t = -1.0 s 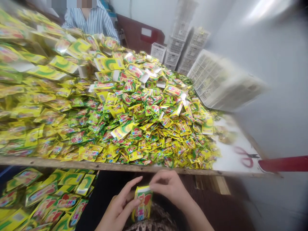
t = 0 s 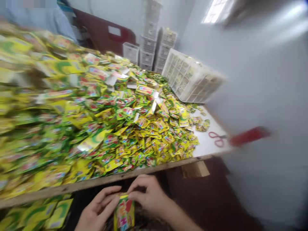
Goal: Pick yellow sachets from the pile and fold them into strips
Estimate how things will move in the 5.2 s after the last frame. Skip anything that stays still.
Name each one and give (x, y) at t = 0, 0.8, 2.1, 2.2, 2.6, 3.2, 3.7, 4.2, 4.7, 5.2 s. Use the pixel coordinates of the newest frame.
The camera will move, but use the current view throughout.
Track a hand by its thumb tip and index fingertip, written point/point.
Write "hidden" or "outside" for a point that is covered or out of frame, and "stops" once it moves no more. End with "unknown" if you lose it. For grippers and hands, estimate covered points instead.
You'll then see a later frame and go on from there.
yellow-green carton: (93, 141) (93, 141) (93, 141) (93, 141) (93, 141) (93, 141) (87, 146) (72, 149) (71, 151) (116, 176)
yellow sachet bunch: hidden hidden hidden hidden hidden (124, 154) (125, 165) (132, 156) (125, 163) (122, 152)
left hand: (119, 198)/(120, 189) (130, 211)/(134, 195) unknown
right hand: (127, 197)/(126, 193) (129, 207)/(128, 203) (150, 136)/(148, 136) (151, 136)/(149, 138) (151, 138)/(151, 134) (125, 158)/(123, 152) (124, 162)/(124, 163) (131, 153)/(132, 153) (126, 159)/(126, 159) (127, 152)/(126, 148)

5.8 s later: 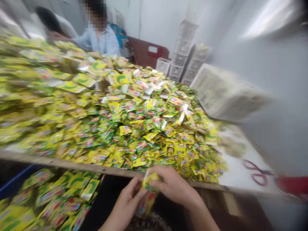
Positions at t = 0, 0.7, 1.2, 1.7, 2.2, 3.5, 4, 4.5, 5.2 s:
yellow-green carton: (146, 199) (131, 221) (142, 210) (146, 207) (148, 205) (149, 201) hidden hidden hidden
yellow sachet bunch: (152, 180) (136, 197) (147, 196) hidden hidden hidden hidden hidden hidden
left hand: (152, 189)/(153, 183) (145, 208)/(147, 190) (149, 207)/(152, 189) (151, 208)/(155, 191) (146, 195)/(152, 186) unknown
right hand: (156, 180)/(155, 180) (140, 193)/(143, 195) (150, 204)/(149, 191) (149, 203)/(147, 202) (156, 192)/(158, 188) (148, 202)/(149, 198) (158, 118)/(161, 116) (185, 148)/(184, 141) (186, 144)/(186, 141)

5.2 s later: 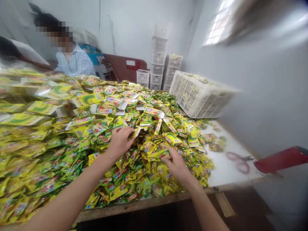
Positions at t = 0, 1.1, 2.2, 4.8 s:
yellow-green carton: (134, 134) outside outside hidden
yellow-green sachet bunch: (161, 154) (132, 223) hidden hidden
left hand: (134, 138)/(137, 133) outside/(119, 222) outside unknown
right hand: (164, 158)/(163, 154) (133, 230)/outside outside (113, 178)/(110, 176)

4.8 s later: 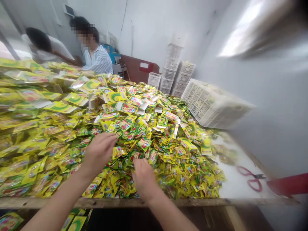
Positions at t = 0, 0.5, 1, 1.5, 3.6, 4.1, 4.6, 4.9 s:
yellow-green carton: hidden (148, 126) (142, 171) (147, 207) hidden hidden hidden hidden
yellow sachet bunch: hidden (169, 173) (157, 167) (157, 186) hidden hidden hidden hidden
right hand: (135, 170)/(133, 169) (169, 172)/(171, 175) (158, 166)/(162, 172) (154, 189)/(153, 182) (143, 214)/(137, 215) (139, 154)/(138, 149) (116, 158)/(113, 157) (132, 175)/(129, 170)

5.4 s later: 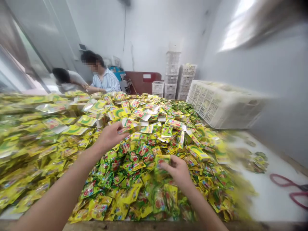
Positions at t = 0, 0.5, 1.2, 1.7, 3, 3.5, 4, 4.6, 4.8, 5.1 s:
yellow-green carton: (127, 125) (139, 182) outside outside hidden hidden hidden hidden hidden hidden
yellow-green sachet bunch: (163, 164) (150, 169) hidden hidden hidden hidden hidden hidden hidden hidden
yellow sachet bunch: hidden hidden hidden hidden hidden hidden hidden (175, 174) (169, 181) (173, 180)
left hand: (129, 135)/(125, 134) (140, 186)/(137, 171) outside outside unknown
right hand: (163, 163)/(166, 166) (151, 168)/(154, 171) outside outside (164, 186)/(163, 178) (159, 205)/(159, 202) (157, 207)/(158, 194) (172, 174)/(174, 173) (167, 181)/(169, 181) (171, 178)/(173, 179)

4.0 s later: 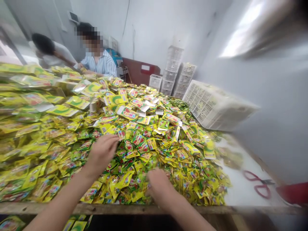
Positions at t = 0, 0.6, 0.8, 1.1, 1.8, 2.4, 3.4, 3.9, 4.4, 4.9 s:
yellow-green carton: hidden hidden hidden (139, 133) (136, 137) (157, 154) outside outside outside outside
yellow sachet bunch: hidden (169, 164) (162, 169) (166, 169) (172, 167) (174, 149) outside hidden hidden hidden
left hand: (130, 137)/(131, 136) (139, 130)/(138, 129) (136, 130)/(131, 128) (139, 139)/(138, 137) (135, 150)/(142, 137) (163, 160)/(155, 154) outside outside outside/(142, 227) outside
right hand: (147, 193)/(148, 181) (166, 163)/(167, 163) (160, 170)/(162, 169) (164, 167)/(165, 168) (170, 162)/(170, 164) (171, 145)/(169, 145) outside outside/(149, 230) outside outside

